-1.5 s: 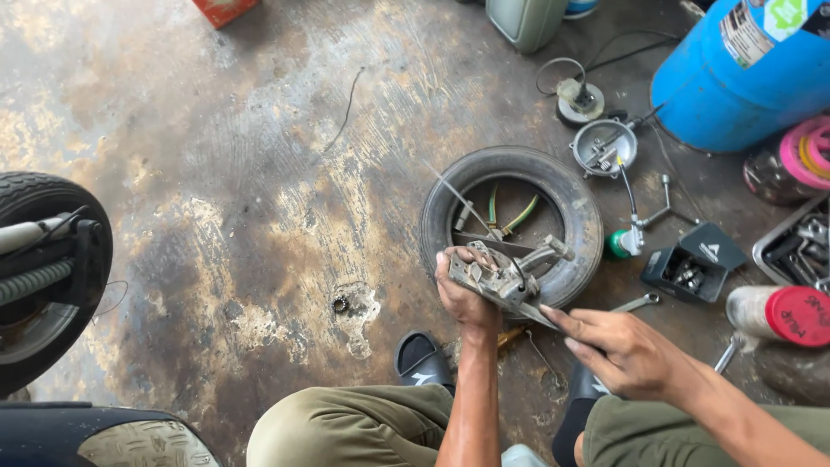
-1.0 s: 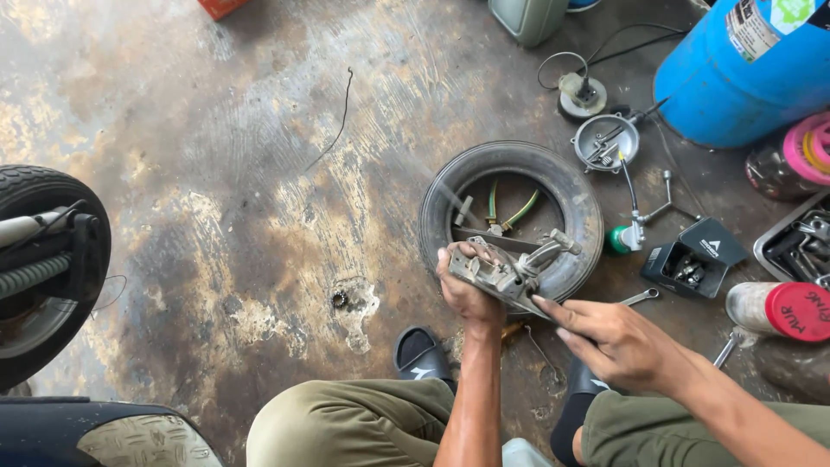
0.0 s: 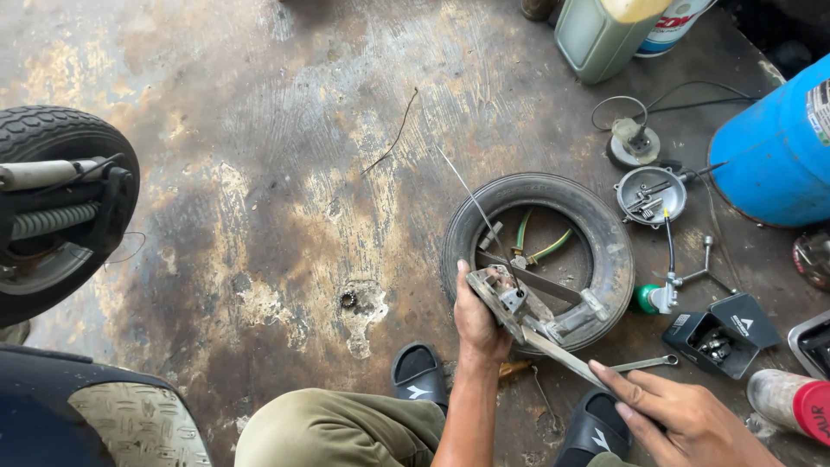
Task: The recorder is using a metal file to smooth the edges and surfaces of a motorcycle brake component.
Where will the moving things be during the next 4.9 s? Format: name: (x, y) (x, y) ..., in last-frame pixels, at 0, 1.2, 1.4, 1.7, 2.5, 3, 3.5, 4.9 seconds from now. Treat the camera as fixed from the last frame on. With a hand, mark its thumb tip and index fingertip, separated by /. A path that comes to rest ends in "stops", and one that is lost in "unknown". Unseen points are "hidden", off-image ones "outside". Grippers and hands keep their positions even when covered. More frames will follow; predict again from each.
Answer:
metal brake pedal assembly with cable: (508, 300) (509, 319) (513, 317) (518, 322) (521, 322) (518, 322) (520, 323) (535, 332)
flat metal file with yellow handle: (577, 366) (570, 380) (568, 379) (569, 386) (558, 372) (545, 367) (549, 367) (561, 360)
left hand: (456, 267)/(493, 276) (444, 316)/(473, 305) (453, 319)/(463, 289) (451, 325)/(467, 298) (452, 298)/(482, 298) (459, 296)/(485, 298) (454, 296)/(479, 301) (481, 301)/(498, 320)
right hand: (629, 417)/(595, 368) (619, 425)/(581, 373) (615, 425)/(578, 371) (617, 436)/(580, 381) (597, 417)/(565, 368) (570, 404)/(546, 362) (578, 402)/(553, 362) (550, 359)/(565, 375)

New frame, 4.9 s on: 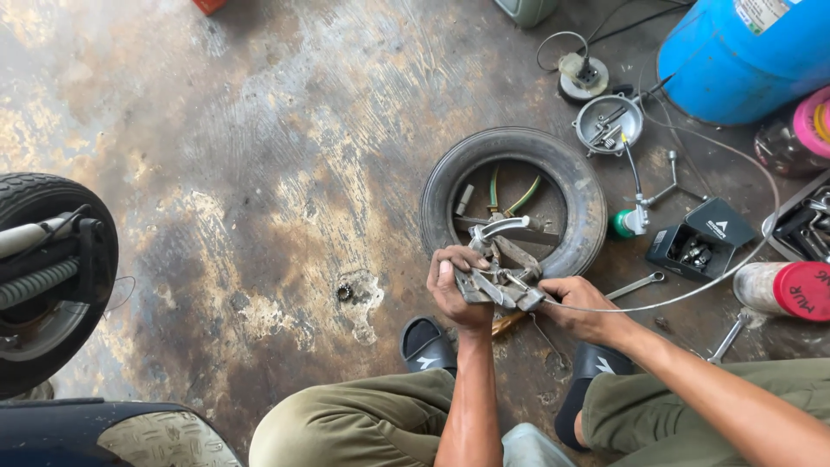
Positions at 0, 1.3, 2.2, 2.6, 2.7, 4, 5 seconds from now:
metal brake pedal assembly with cable: (501, 278) (504, 278) (505, 275) (507, 275) (506, 275) (502, 271) (483, 269)
flat metal file with yellow handle: (542, 300) (544, 304) (541, 299) (541, 302) (540, 302) (542, 304) (561, 294)
left hand: (444, 261)/(465, 276) (448, 268)/(469, 279) (447, 267)/(467, 280) (446, 270)/(466, 282) (445, 270)/(466, 281) (439, 269)/(461, 280) (398, 262)/(429, 273)
right hand: (531, 301)/(549, 313) (529, 295)/(556, 317) (529, 297)/(553, 314) (535, 296)/(562, 314) (538, 295)/(567, 315) (555, 297)/(575, 318) (547, 328)/(580, 307)

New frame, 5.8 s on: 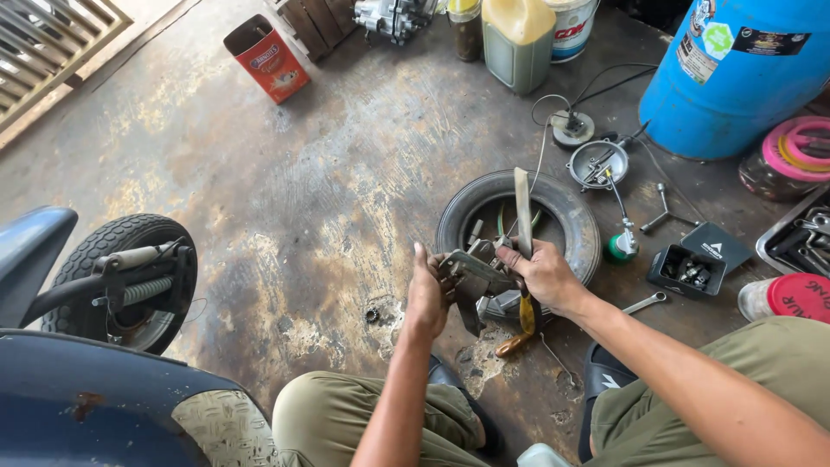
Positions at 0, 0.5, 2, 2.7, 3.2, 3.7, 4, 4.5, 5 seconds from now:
metal brake pedal assembly with cable: (479, 278) (491, 265) (484, 254) (483, 255) (492, 255) (493, 256) (493, 257) (494, 259) (491, 264)
flat metal file with yellow handle: (525, 236) (546, 232) (538, 220) (538, 222) (537, 218) (537, 219) (537, 220) (534, 224) (524, 230)
left hand: (414, 247)/(459, 254) (486, 288)/(479, 259) (489, 271)/(478, 249) (491, 275)/(477, 247) (489, 281)/(480, 245) (492, 282)/(481, 246) (491, 282)/(480, 247) (491, 287)/(479, 252) (501, 294)/(486, 234)
right hand: (499, 246)/(500, 256) (516, 234)/(517, 247) (515, 231)/(512, 238) (524, 232)/(518, 240) (527, 240)/(506, 229) (528, 243)/(507, 227) (530, 244)/(507, 229) (522, 242)/(508, 233) (507, 236)/(505, 248)

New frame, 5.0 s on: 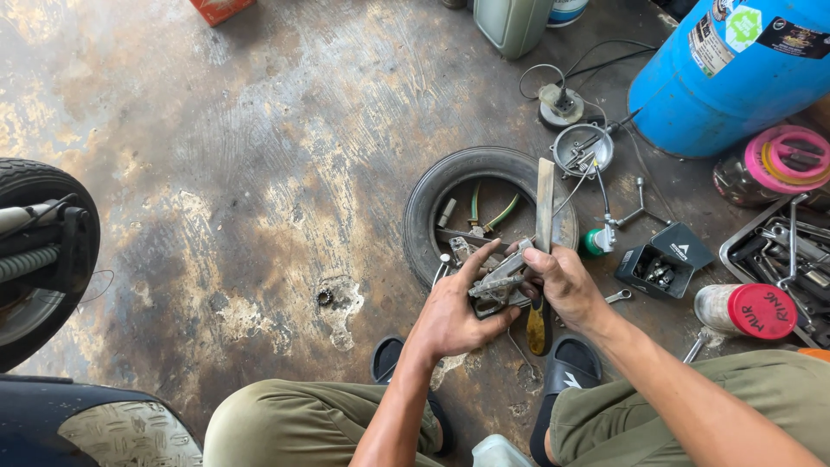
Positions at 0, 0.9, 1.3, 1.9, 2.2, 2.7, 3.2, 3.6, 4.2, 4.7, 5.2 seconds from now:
metal brake pedal assembly with cable: (502, 276) (504, 281) (500, 283) (500, 289) (501, 289) (512, 278) (495, 274) (486, 266) stops
flat metal file with yellow handle: (543, 237) (543, 237) (547, 231) (548, 230) (549, 230) (538, 231) (573, 227) (569, 258) (553, 256) (538, 260) (550, 254)
left hand: (515, 318)/(499, 240) (514, 324)/(497, 239) (439, 258)/(481, 242) (435, 257)/(489, 253) (457, 262)/(480, 246) (502, 269)/(506, 288) (482, 257)/(493, 268) (469, 245)/(488, 258) (465, 246)/(487, 260) (466, 246)/(483, 255) (468, 248)/(489, 261)
right hand: (524, 245)/(515, 255) (531, 246)/(520, 253) (535, 238)/(510, 246) (541, 237)/(515, 243) (544, 239)/(516, 242) (534, 246)/(506, 242) (585, 218)/(531, 227) (537, 308)/(544, 274) (512, 277)/(536, 282) (497, 301)/(527, 291) (566, 257)/(542, 275)

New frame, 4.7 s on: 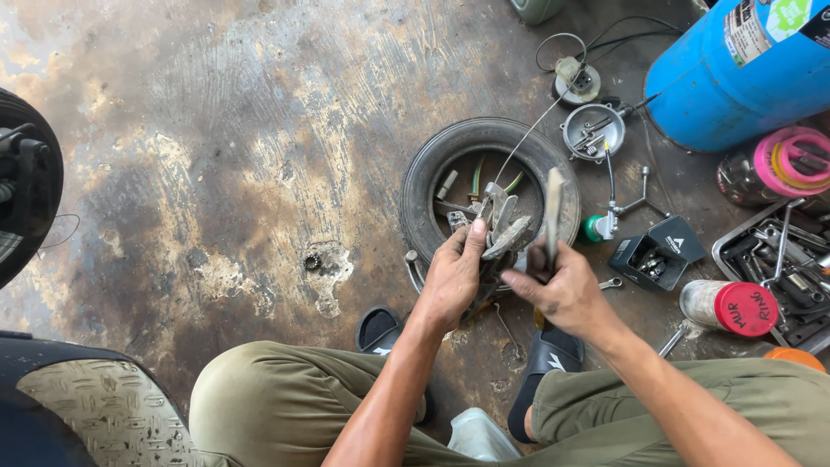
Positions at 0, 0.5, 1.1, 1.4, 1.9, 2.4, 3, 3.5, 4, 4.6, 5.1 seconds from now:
flat metal file with yellow handle: (550, 240) (565, 235) (573, 258) (577, 259) (570, 262) (568, 263) (571, 259) (569, 256) (571, 254) (555, 266) (545, 267)
left hand: (479, 220)/(492, 231) (483, 222)/(500, 238) (485, 233)/(485, 242) (490, 238)/(488, 248) (488, 240)/(487, 251) (485, 236)/(486, 249) (476, 231)/(485, 244) (470, 229)/(485, 239) (470, 230)/(485, 240) (467, 229)/(481, 235) (460, 230)/(484, 237)
right hand: (503, 280)/(534, 272) (584, 238)/(553, 256) (546, 263)/(582, 248) (549, 265)/(586, 246) (544, 271)/(579, 251) (546, 268)/(578, 252) (542, 263)/(582, 251) (537, 260)/(582, 252) (542, 260)/(584, 249) (519, 266)/(565, 261) (519, 270)/(560, 256)

